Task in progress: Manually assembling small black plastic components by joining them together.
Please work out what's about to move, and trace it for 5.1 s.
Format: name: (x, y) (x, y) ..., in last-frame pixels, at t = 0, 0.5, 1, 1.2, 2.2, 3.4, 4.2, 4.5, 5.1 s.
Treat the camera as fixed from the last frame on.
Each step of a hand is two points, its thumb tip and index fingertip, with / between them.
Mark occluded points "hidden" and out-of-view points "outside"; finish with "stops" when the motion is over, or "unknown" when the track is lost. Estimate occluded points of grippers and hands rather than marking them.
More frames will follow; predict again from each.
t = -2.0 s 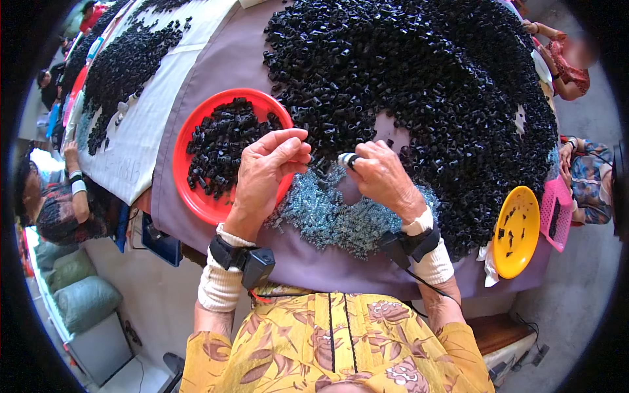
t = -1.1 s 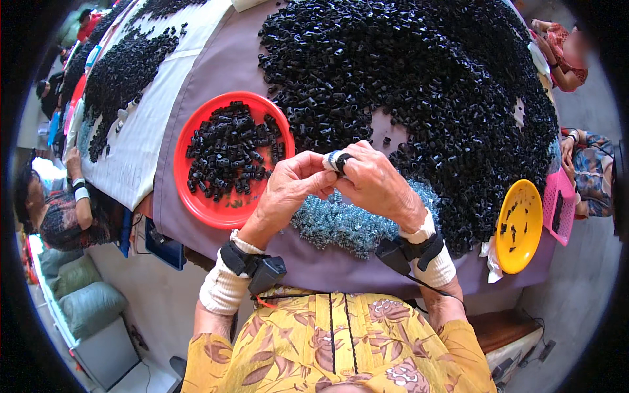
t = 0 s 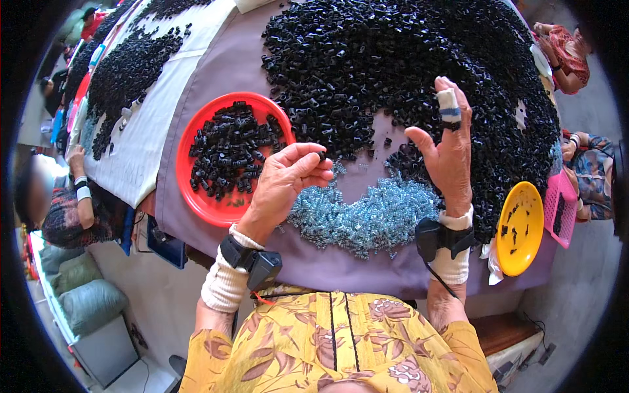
small black plastic clip body: (322, 155) (311, 151) (313, 148) (307, 147) (337, 156) (336, 150) (352, 150) stops
left hand: (311, 153)/(322, 148) (300, 148)/(311, 144) (301, 147)/(312, 140) (297, 146)/(308, 139) (329, 157)/(337, 149) (330, 153)/(335, 143) (347, 153)/(352, 145) stops
right hand: (402, 129)/(432, 83) (371, 144)/(397, 77) (406, 120)/(449, 82) (420, 125)/(442, 102) (358, 159)/(361, 152) (379, 149)/(386, 150) (358, 165)/(367, 152) (360, 165)/(368, 154) (370, 153)/(374, 146)

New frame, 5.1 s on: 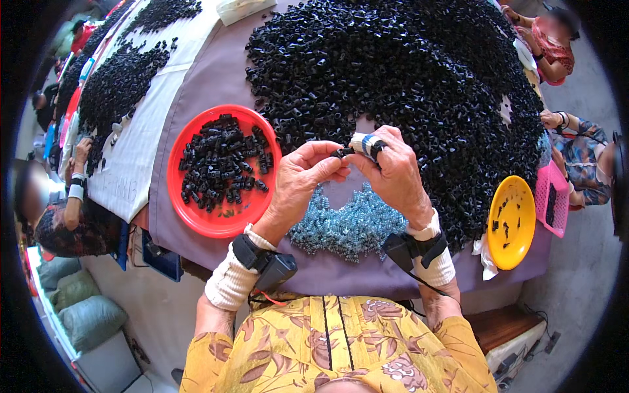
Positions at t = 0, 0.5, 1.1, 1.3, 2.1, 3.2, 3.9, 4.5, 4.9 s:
small black plastic clip body: (336, 154) (336, 155) (336, 154) (337, 155) (335, 163) (338, 159) (341, 162) (342, 166) (345, 167)
left hand: (334, 158)/(339, 147) (337, 161)/(340, 149) (336, 163)/(341, 148) (335, 163)/(339, 149) (330, 169)/(337, 160) (327, 156)/(340, 158) (330, 159)/(340, 160) (331, 162)/(342, 164) (336, 167)/(345, 168)
right hand: (353, 158)/(357, 151) (348, 162)/(353, 153) (352, 160)/(354, 151) (356, 163)/(354, 153) (354, 171)/(353, 162) (334, 168)/(346, 156) (336, 168)/(350, 162) (336, 173)/(350, 168) (336, 172)/(353, 167)

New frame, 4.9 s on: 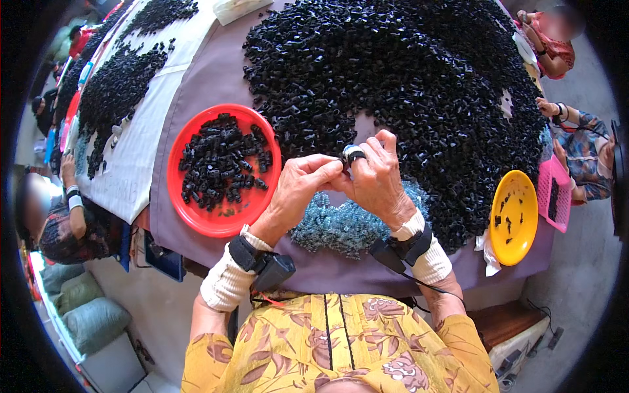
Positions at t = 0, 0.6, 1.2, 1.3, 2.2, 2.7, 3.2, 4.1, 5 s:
left hand: (335, 164)/(344, 164) (332, 166)/(341, 163) (330, 155)/(344, 164) (325, 151)/(340, 161) (198, 155)/(210, 164) (271, 153)/(278, 154) (303, 155)/(309, 160) (306, 150)/(311, 155) (291, 145)/(298, 148)
right hand: (335, 169)/(352, 163) (336, 170)/(350, 165) (338, 168)/(352, 164) (339, 168)/(353, 166) (383, 149)/(391, 144) (377, 152)/(383, 147) (363, 159)/(362, 160) (362, 154)/(367, 155) (326, 177)/(329, 179)

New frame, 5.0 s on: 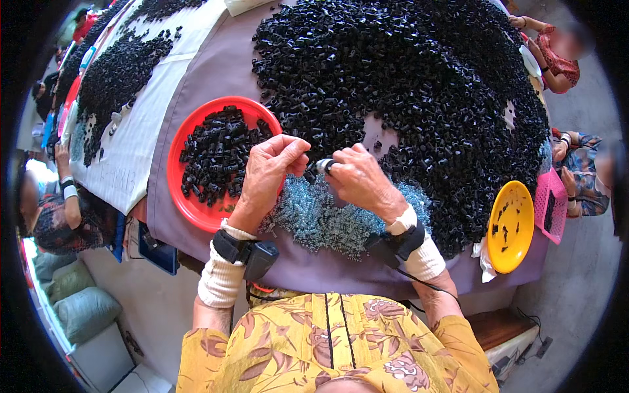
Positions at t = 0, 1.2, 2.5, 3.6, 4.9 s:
small black plastic clip body: hidden hidden (336, 177) (326, 158) hidden
left hand: (300, 143)/(307, 146) (329, 158)/(336, 156) (331, 168)/(337, 169) (316, 153)/(322, 144) unknown
right hand: (332, 177)/(334, 179) (342, 172)/(346, 164) (347, 182)/(354, 180) (371, 156)/(374, 153) (360, 155)/(360, 156)

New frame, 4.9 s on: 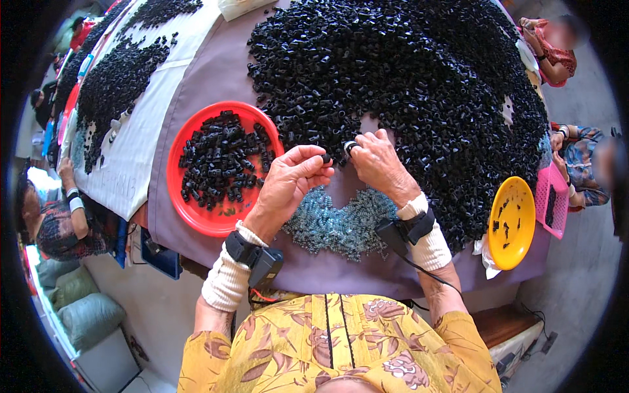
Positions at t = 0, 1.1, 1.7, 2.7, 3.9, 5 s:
small black plastic clip body: hidden (323, 156) (325, 159) (330, 169) stops
right hand: (357, 156)/(357, 157) (353, 164)/(357, 162) (351, 165)/(359, 164) (350, 169)/(364, 168) (343, 167)/(357, 163) (342, 163)/(353, 158)

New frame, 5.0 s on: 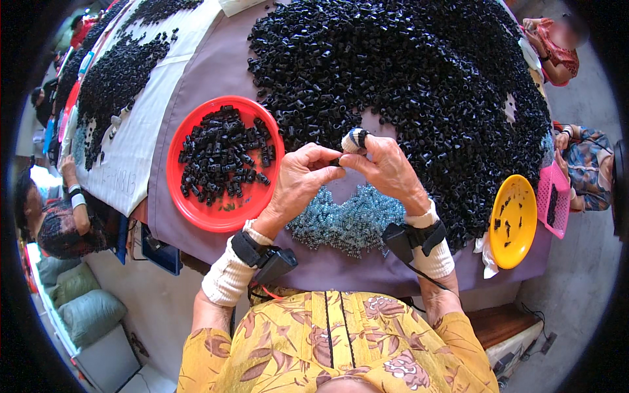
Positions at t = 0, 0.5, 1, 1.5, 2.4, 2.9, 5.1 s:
small black plastic clip body: (333, 162) (329, 157) (328, 154) (338, 151) (332, 147) (338, 149) (339, 148)
left hand: (338, 171)/(341, 158) (333, 168)/(333, 155) (331, 162)/(333, 153) (341, 159)/(344, 151) (338, 153)/(338, 141) (341, 156)/(343, 143) (336, 155)/(342, 145)
right hand: (342, 158)/(353, 154) (367, 151)/(372, 150) (367, 152)/(368, 152) (359, 156)/(355, 142) (354, 154)/(358, 148) (349, 153)/(354, 148) (345, 159)/(352, 149)

